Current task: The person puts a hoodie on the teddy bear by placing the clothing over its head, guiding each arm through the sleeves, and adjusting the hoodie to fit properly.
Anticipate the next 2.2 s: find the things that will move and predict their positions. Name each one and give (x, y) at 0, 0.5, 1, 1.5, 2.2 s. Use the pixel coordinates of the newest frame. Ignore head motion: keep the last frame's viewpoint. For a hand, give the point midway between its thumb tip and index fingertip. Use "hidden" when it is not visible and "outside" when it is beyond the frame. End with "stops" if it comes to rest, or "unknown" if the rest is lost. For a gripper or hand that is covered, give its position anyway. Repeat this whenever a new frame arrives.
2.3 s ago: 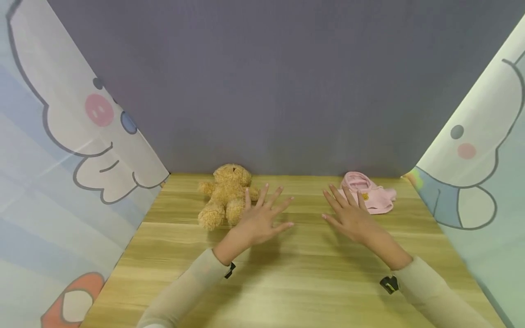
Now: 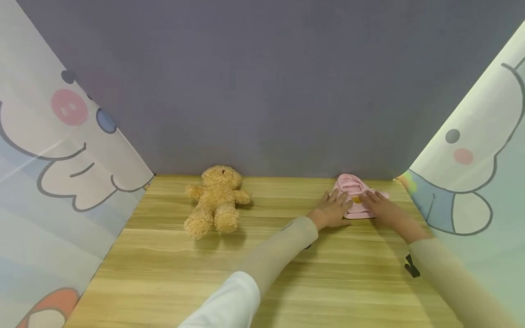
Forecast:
left hand: (357, 215) (351, 210) (348, 208) (343, 203) (336, 187)
right hand: (372, 209) (368, 209) (368, 205) (375, 202) (373, 191)

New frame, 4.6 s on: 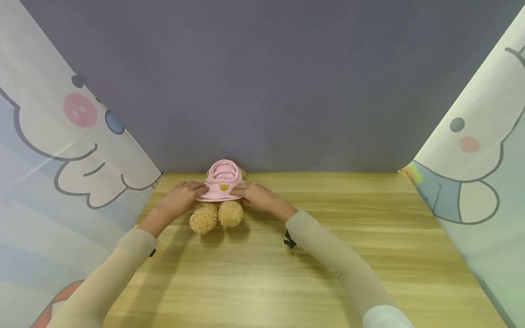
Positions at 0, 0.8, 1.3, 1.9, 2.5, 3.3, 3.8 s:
tan teddy bear: (219, 206) (220, 208) (228, 209) (264, 210) (289, 223) (288, 231) (288, 222)
small pink hoodie: (223, 183) (223, 183) (232, 185) (262, 183) (287, 195) (290, 201) (290, 201)
left hand: (200, 197) (201, 208) (210, 209) (244, 199) (266, 210) (269, 216) (272, 215)
right hand: (233, 198) (231, 205) (238, 207) (271, 205) (297, 221) (303, 223) (302, 219)

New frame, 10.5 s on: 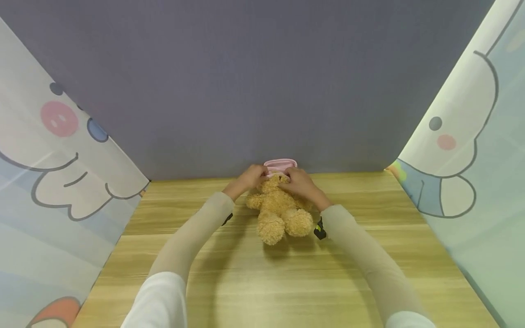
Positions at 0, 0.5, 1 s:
left hand: (269, 180) (268, 193) unknown

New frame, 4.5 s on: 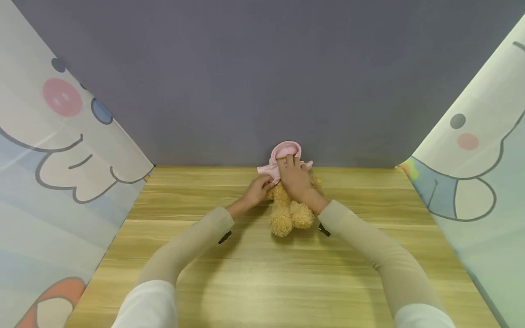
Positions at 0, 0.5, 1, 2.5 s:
small pink hoodie: (280, 163) (287, 164) (290, 165) hidden
right hand: (283, 169) (293, 175) (291, 174) unknown

